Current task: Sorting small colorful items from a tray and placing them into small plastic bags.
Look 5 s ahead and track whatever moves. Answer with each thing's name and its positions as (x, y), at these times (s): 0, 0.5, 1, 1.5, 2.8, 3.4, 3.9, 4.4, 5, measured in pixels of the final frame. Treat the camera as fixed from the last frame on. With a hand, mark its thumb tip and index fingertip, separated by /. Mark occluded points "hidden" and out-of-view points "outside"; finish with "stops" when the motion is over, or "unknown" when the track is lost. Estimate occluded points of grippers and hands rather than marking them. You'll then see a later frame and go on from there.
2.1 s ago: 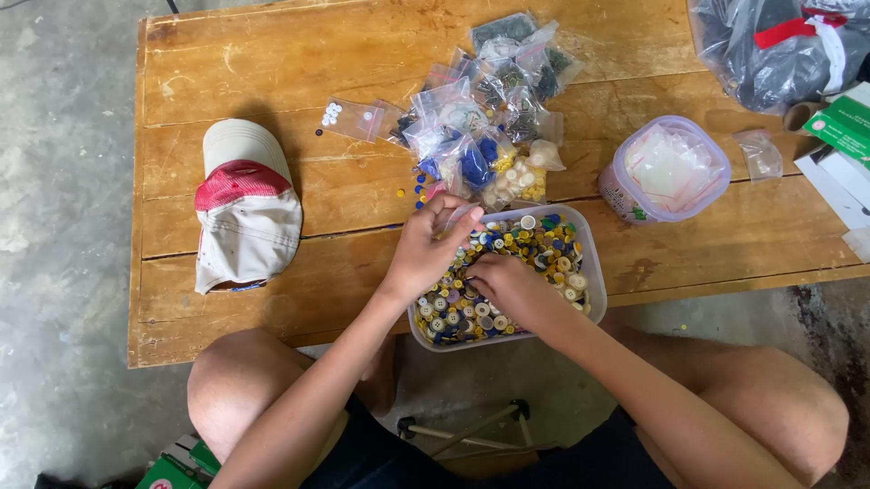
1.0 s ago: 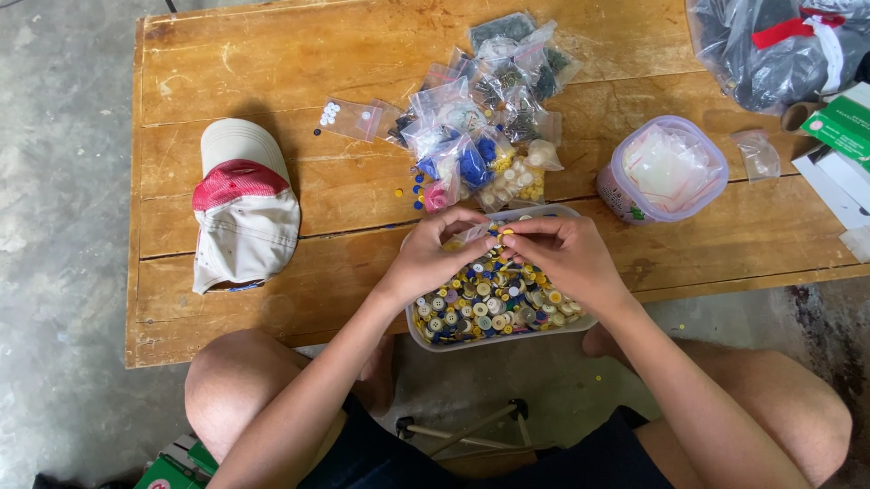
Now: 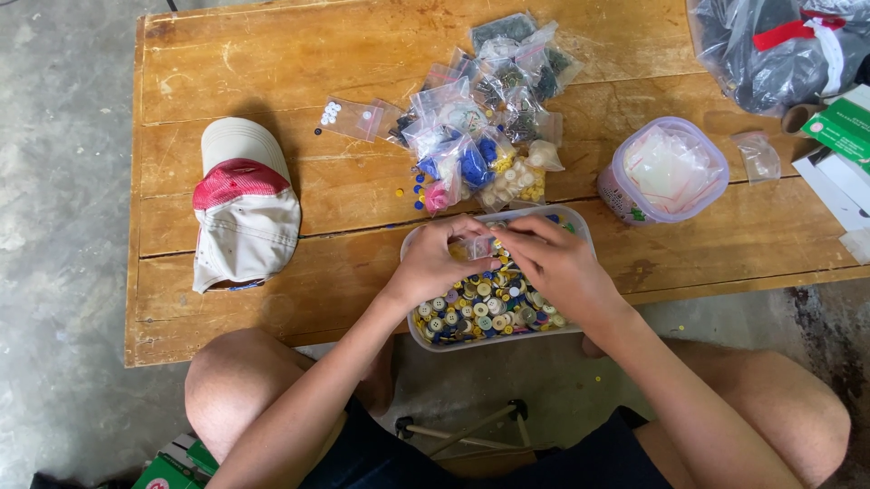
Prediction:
small clear zip bag with yellow buttons: (472, 247) (475, 250) (478, 251) (430, 224) (450, 223) stops
left hand: (501, 263)/(496, 233) (509, 268)/(507, 239) (513, 268)/(514, 242) (445, 184)/(463, 205) (478, 213)/(480, 222) (478, 215)/(480, 223) (480, 216)/(480, 225) (483, 229)/(484, 219) (483, 234)/(483, 214)
right hand: (511, 244)/(491, 230) (495, 246)/(488, 233) (492, 244)/(492, 234) (485, 284)/(475, 278) (475, 291)/(463, 289) (472, 280)/(467, 280) (468, 298)/(465, 299) (495, 247)/(492, 238) (503, 230)/(499, 223)

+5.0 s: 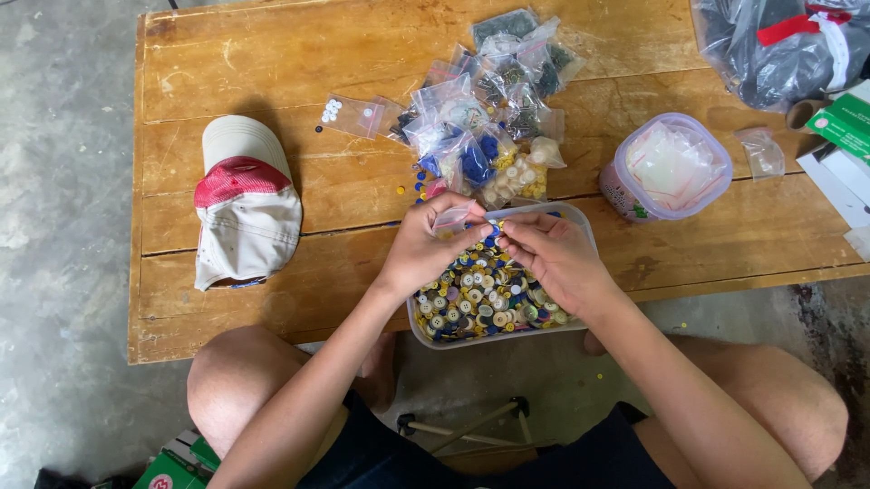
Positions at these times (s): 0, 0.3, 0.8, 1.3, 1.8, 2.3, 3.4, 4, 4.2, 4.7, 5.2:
small clear zip bag with yellow buttons: (453, 223) (466, 245) (470, 256) (452, 225) (435, 223) (438, 226) (444, 227) (445, 226) (445, 225) (445, 207) (463, 229)
small yellow button: hidden hidden hidden hidden hidden hidden hidden hidden hidden (461, 267) (494, 250)
left hand: (485, 232)/(485, 212) (494, 252)/(493, 242) (504, 271)/(491, 268) (483, 229)/(472, 232) (437, 184)/(433, 187) (432, 184)/(442, 189) (443, 187)/(452, 193) (444, 187)/(451, 195) (444, 185)/(452, 193) (463, 195)/(459, 195) (488, 245)/(486, 209)
right hand: (505, 228)/(501, 221) (500, 233)/(500, 222) (501, 250)/(469, 243) (488, 266)/(481, 264) (484, 279)/(482, 277) (446, 289)/(445, 285) (463, 292)/(449, 280) (458, 293)/(449, 282) (461, 294)/(457, 286) (464, 275)/(459, 266) (496, 262)/(489, 249)

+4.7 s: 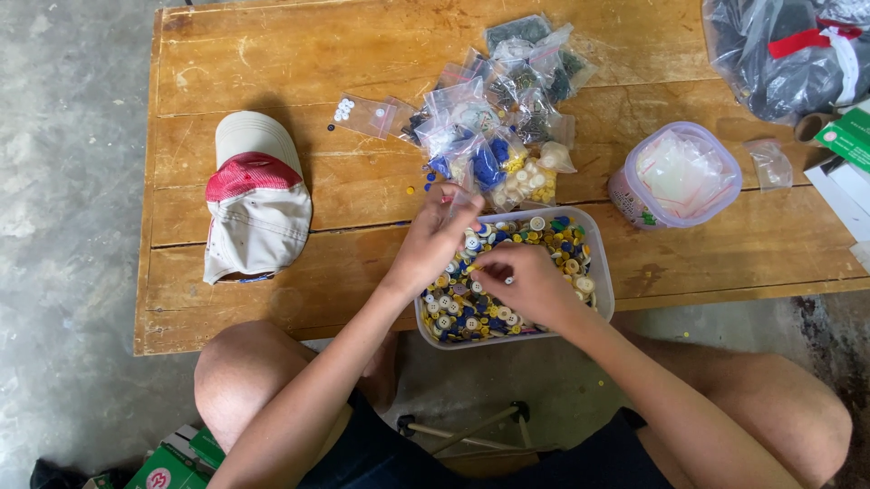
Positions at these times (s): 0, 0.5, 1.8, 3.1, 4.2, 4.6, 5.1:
small clear zip bag with yellow buttons: (458, 208) (475, 231) (484, 252) (454, 229) (458, 220) (459, 220) (479, 242)
small yellow button: (470, 269) (505, 252) (500, 243) hidden hidden hidden hidden
left hand: (477, 197)/(472, 197) (500, 247)/(499, 211) (516, 265)/(509, 250) (463, 214)/(452, 191) (473, 221)/(466, 190) (474, 221)/(468, 192) (500, 254)/(514, 231)
right hand: (474, 276)/(469, 268) (507, 265)/(500, 251) (510, 249)/(502, 239) (487, 316)/(483, 305) (475, 320)/(474, 308) (476, 311)/(474, 314) (514, 258)/(502, 252)

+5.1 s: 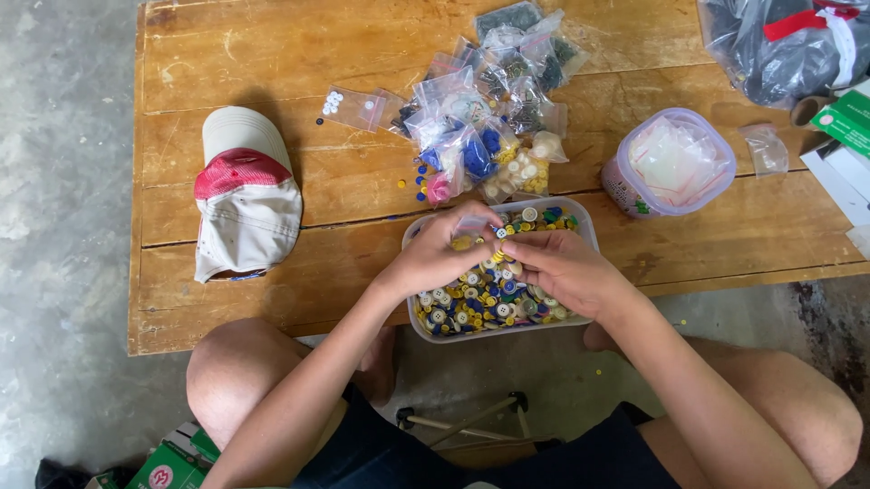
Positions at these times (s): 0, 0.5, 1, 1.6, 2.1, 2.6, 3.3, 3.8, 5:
small clear zip bag with yellow buttons: (468, 235) (467, 232) (468, 234) (466, 237) (475, 251) (472, 249) (479, 262) (462, 234) (458, 236)
left hand: (488, 247)/(503, 223) (503, 253)/(505, 223) (510, 258)/(505, 224) (503, 248)/(509, 234) (485, 255)/(496, 240) (481, 247)/(493, 240) (481, 263)/(492, 264) (472, 234)/(489, 228) (453, 240)/(467, 239)
right hand: (505, 250)/(493, 244) (511, 232)/(497, 234) (513, 216)/(497, 226) (505, 225)/(492, 230) (526, 208)/(494, 214) (523, 209)/(484, 219) (515, 222)/(483, 240) (519, 215)/(480, 231) (518, 212)/(477, 223)

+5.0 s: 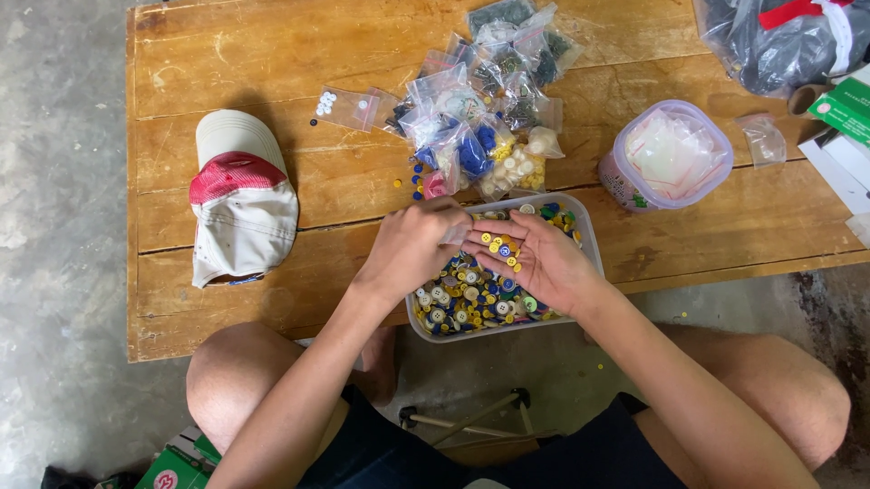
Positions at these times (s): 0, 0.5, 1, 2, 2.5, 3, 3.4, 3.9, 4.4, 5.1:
small clear zip bag with yellow buttons: (454, 235) (477, 260) (472, 247) (479, 272) (463, 237) (495, 257) (494, 256) (486, 252) (485, 249) (431, 225)
handful of mostly yellow buttons: (502, 250) (503, 271) (494, 266) (498, 277) (521, 251) (545, 224) (524, 225) (504, 233) hidden hidden
left hand: (449, 240)/(463, 238) (486, 272)/(488, 259) (472, 254)/(486, 251) (471, 277)/(488, 269) (490, 242)/(486, 235) (521, 273)/(512, 245) (536, 282)/(519, 228) (519, 272)/(499, 240) (521, 263)/(510, 244) (429, 164)/(437, 178)
right hand: (513, 209)/(473, 222) (507, 222)/(474, 241) (503, 217)/(464, 244) (499, 217)/(474, 253) (508, 219)/(510, 248) (546, 202)/(536, 165) (523, 206)/(514, 156) (518, 207)/(487, 169) (483, 273)/(453, 199) (481, 311)/(474, 313)

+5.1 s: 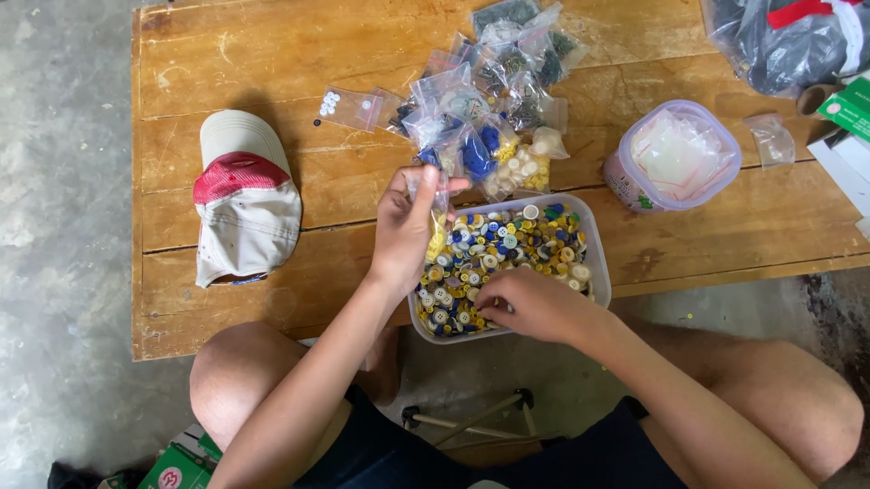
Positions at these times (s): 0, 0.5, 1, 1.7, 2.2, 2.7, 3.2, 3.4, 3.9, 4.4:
small clear zip bag with yellow buttons: (434, 224) (437, 219) (470, 252) (463, 232) (472, 245) (475, 248) (480, 264) (483, 267) stops
left hand: (432, 162)/(440, 176) (438, 176)/(442, 177) (468, 269)/(454, 240) (470, 235)/(485, 211) (468, 256)/(489, 230) (462, 258)/(476, 254) (462, 275)/(491, 251) (465, 273)/(495, 256) (465, 266)/(486, 258) (473, 269)/(497, 254)
right hand: (484, 310)/(477, 313) (490, 255)/(484, 253) (529, 238)/(540, 226) (507, 216)/(521, 222) (513, 226)/(516, 223) (510, 229)/(521, 223) (528, 247)/(508, 228) (521, 245)/(512, 237) (511, 266)/(506, 260) (513, 259)/(508, 251)

